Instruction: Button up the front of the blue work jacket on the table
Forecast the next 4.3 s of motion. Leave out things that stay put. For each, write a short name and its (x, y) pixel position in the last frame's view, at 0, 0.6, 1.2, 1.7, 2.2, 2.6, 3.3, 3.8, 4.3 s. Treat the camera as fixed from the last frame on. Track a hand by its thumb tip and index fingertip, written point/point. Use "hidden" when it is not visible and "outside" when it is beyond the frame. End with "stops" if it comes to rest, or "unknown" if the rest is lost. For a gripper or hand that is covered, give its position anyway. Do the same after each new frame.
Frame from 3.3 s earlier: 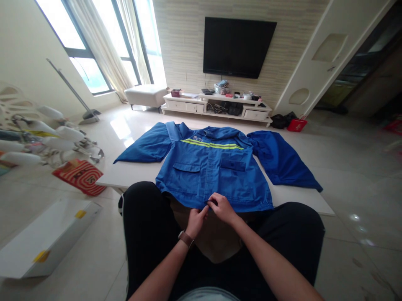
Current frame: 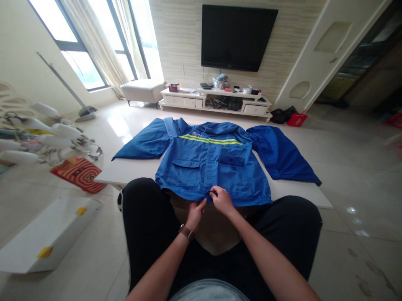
left hand: (208, 198)/(205, 207) (206, 196)/(203, 206) (207, 198)/(207, 199) (207, 199)/(206, 201) (208, 198)/(207, 203) (208, 199)/(207, 200) (208, 207)/(207, 218) (209, 180)/(202, 180) (209, 177)/(205, 182)
right hand: (211, 193)/(211, 195) (210, 195)/(209, 198) (208, 196)/(210, 199) (209, 198)/(207, 199) (209, 196)/(208, 198) (210, 196)/(207, 197) (228, 181)/(229, 185) (231, 170)/(230, 170) (215, 177)/(217, 180)

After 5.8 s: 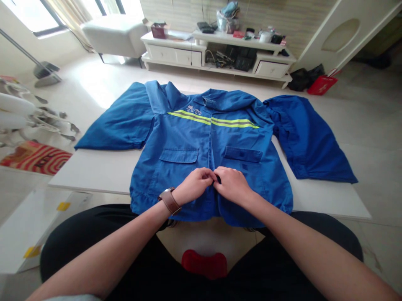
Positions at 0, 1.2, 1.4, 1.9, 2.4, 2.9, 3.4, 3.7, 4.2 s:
left hand: (212, 180)/(215, 182) (208, 178)/(212, 175) (208, 178)/(212, 175) (208, 178)/(212, 173) (208, 179)/(213, 174) (207, 179)/(213, 173) (206, 182)/(212, 176) (205, 186)/(210, 181) (196, 178)/(198, 173)
right hand: (217, 180)/(216, 181) (215, 176)/(218, 175) (214, 177)/(216, 178) (218, 175)/(217, 178) (218, 175)/(216, 177) (217, 174)/(214, 173) (223, 167)/(220, 167) (219, 178)/(217, 179) (220, 196)/(219, 197)

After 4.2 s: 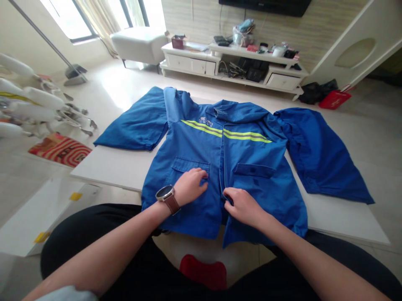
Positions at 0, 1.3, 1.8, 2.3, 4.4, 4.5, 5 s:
left hand: (206, 181)/(207, 177) (199, 186)/(200, 162) (191, 159)/(186, 142) unknown
right hand: (227, 202)/(226, 202) (232, 202)/(231, 179) (240, 186)/(236, 168) (239, 189)/(236, 169) (241, 176)/(238, 163) (242, 177)/(239, 164) (229, 186)/(231, 181)

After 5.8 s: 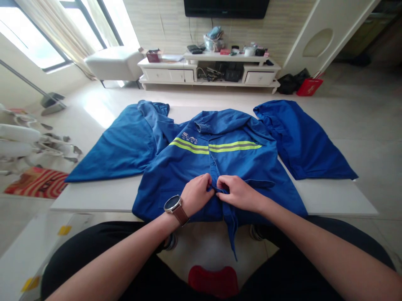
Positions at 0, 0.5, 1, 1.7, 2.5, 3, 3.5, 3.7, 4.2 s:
left hand: (211, 190)/(211, 188) (212, 187)/(215, 186) (211, 188)/(215, 187) (209, 185)/(213, 183) (211, 186)/(213, 188) (211, 185)/(215, 185) (211, 185)/(213, 186) (213, 185)/(214, 187) (218, 182)/(216, 184)
right hand: (220, 194)/(221, 192) (220, 182)/(218, 184) (219, 180)/(216, 184) (216, 183)/(215, 184) (220, 181)/(215, 184) (218, 180)/(217, 182) (219, 180)/(217, 181) (219, 182)/(218, 182) (221, 182)/(220, 182)

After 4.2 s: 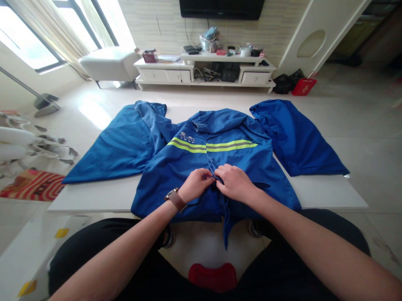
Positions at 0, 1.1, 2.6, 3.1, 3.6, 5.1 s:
left hand: (215, 180)/(213, 182) (210, 168)/(212, 176) unknown
right hand: (218, 180)/(218, 180) (219, 186)/(210, 181) (209, 181)/(211, 173) (218, 176)/(218, 178) (220, 164)/(223, 168) (219, 169)/(217, 171)

